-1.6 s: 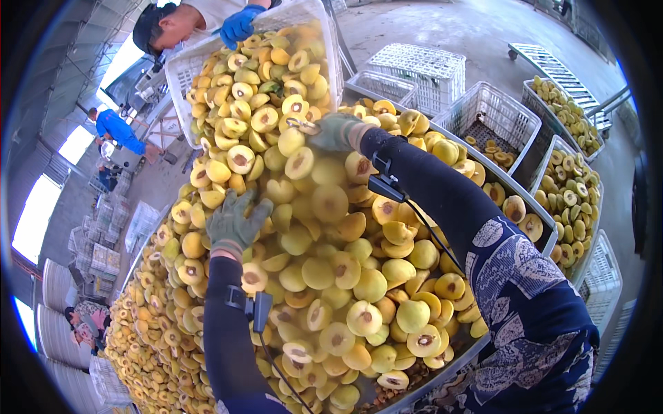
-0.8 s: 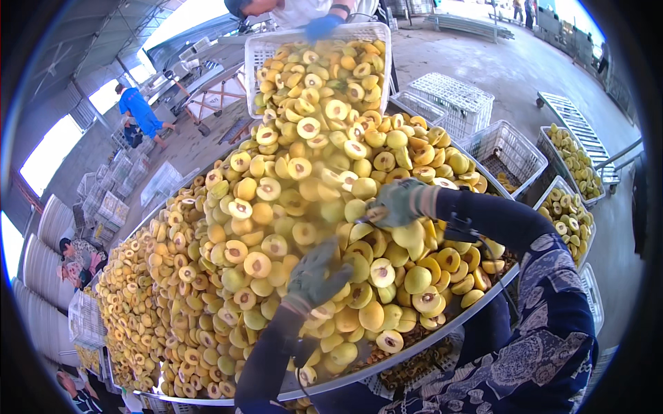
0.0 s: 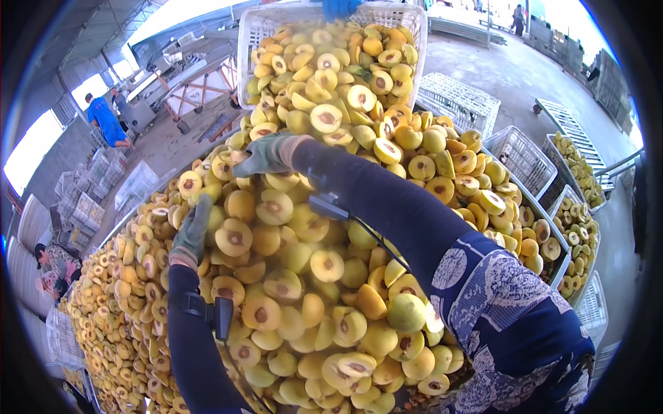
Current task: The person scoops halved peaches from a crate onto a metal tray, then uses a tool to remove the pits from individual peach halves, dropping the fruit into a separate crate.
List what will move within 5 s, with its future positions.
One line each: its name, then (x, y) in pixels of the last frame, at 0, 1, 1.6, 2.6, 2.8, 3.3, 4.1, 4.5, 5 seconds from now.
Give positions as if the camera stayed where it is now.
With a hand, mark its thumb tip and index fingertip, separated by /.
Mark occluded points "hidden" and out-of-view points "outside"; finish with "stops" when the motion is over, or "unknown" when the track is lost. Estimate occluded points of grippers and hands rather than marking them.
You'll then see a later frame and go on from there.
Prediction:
metal pitting tool: (240, 156) (302, 273) (344, 255) (475, 283) (475, 336) (467, 383) (464, 358) stops
yellow peach half: hidden hidden hidden (390, 358) (455, 383) (461, 408) hidden hidden hidden
left hand: (210, 199)/(212, 193) (305, 317)/(275, 306) (322, 328)/(293, 310) (400, 360)/(369, 345) (451, 378)/(462, 356) (455, 413)/(457, 378) (474, 401)/(462, 384) (465, 395)/(453, 379) (455, 392)/(442, 379)
right hand: (240, 170)/(259, 160) (321, 285)/(323, 263) (355, 279)/(362, 267) (467, 297)/(456, 298) (471, 357)/(453, 350) (460, 402)/(453, 389) (459, 385)/(445, 370) (468, 374)/(464, 349) (468, 375)/(466, 350)

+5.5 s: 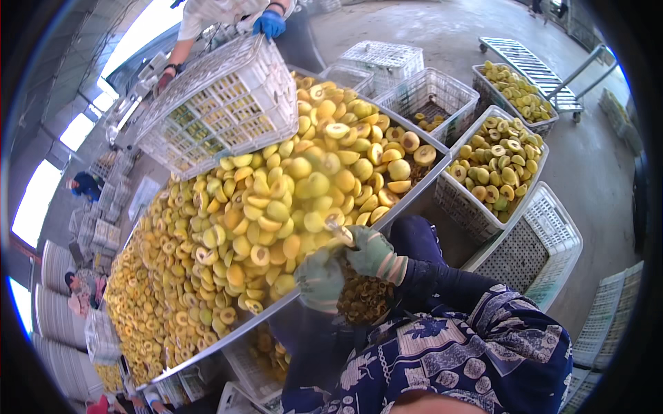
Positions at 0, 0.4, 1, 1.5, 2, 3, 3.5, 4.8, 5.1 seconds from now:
metal pitting tool: (342, 234) (350, 229) (320, 280) (322, 293) (330, 295) (329, 301) (329, 308) (338, 282) (323, 278)
yellow peach half: hidden (313, 261) (306, 283) (311, 294) (322, 299) (318, 301) (320, 299) hidden hidden
left hand: (328, 254)/(326, 250) (319, 272)/(321, 271) (278, 281)/(288, 258) (284, 286)/(300, 269) (298, 278)/(316, 273) (304, 289)/(309, 272) (303, 287)/(311, 270) (264, 302)/(250, 298) (263, 300)/(250, 298)
right hand: (344, 247)/(340, 239) (337, 236)/(338, 243) (328, 293)/(321, 278) (337, 307)/(324, 294) (344, 311)/(344, 302) (333, 305)/(330, 307) (338, 319)/(341, 329) (337, 296)/(344, 302) (320, 294)/(327, 296)

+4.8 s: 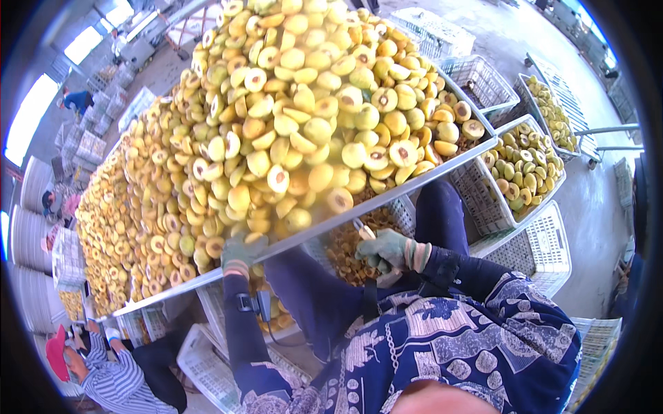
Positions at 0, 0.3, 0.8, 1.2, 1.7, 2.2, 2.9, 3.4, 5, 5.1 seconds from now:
metal pitting tool: (364, 230) (355, 221) (358, 216) (365, 232) (345, 241) (340, 252) (348, 257) (361, 264) (354, 243) (341, 252)
yellow peach half: hidden (256, 236) (346, 206) (351, 228) (338, 243) (332, 250) (344, 251) (349, 252) hidden hidden
yellow peach half: hidden hidden hidden hidden (265, 247) (265, 247) (265, 247) (265, 247) (242, 240) (254, 240)
left hand: (264, 236)/(247, 228) (267, 233)/(252, 228) (331, 221)/(344, 203) (335, 223)/(338, 204) (314, 235)/(321, 207) (313, 241)/(318, 217) (326, 229)/(337, 219) (328, 230)/(339, 217) (242, 236)/(232, 228) (253, 238)/(250, 227)
right hand: (360, 246)/(362, 254) (349, 238)/(352, 243) (360, 229)/(353, 218) (361, 241)/(357, 230) (352, 261)/(345, 232) (338, 268)/(330, 245) (348, 273)/(342, 270) (366, 286)/(373, 288) (351, 258)/(361, 262) (335, 269)/(341, 270)

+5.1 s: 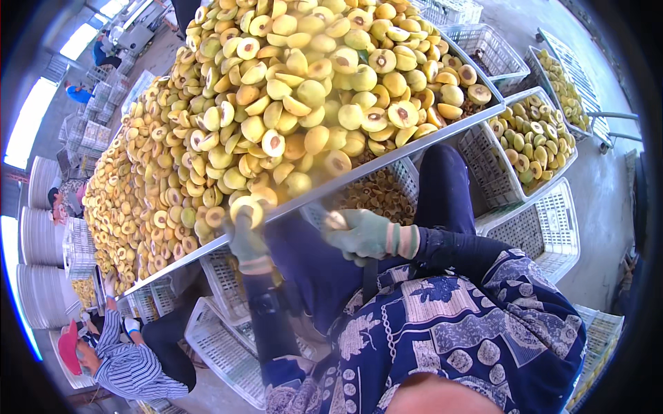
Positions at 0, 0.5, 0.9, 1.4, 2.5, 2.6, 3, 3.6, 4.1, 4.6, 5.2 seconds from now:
metal pitting tool: (333, 219) (336, 211) (336, 217) (355, 224) (349, 213) (341, 208) (338, 205) (337, 214) (358, 226) (371, 201) (370, 201)
yellow peach half: (247, 211) (330, 211) (339, 212) (350, 210) hidden hidden hidden hidden hidden hidden hidden
yellow peach half: (265, 197) (265, 197) (265, 197) (265, 197) (260, 200) (267, 193) (322, 204) (331, 209) (339, 210) hidden hidden
left hand: (245, 209)/(243, 198) (298, 197)/(313, 173) (314, 195)/(328, 185) (327, 193)/(333, 184) (260, 193)/(250, 184) (266, 185)/(258, 177) (294, 189)/(321, 175) (315, 186)/(332, 184) (325, 190)/(336, 188) (246, 219)/(242, 220) (278, 149)/(265, 153)
right hand: (326, 237)/(334, 239) (338, 229)/(331, 213) (343, 236)/(340, 228) (360, 246)/(363, 258) (347, 234)/(354, 241) (338, 228)/(344, 231) (340, 220)/(331, 194) (347, 231)/(343, 240) (362, 245)/(361, 260) (366, 215)/(365, 228) (360, 224)/(361, 224)

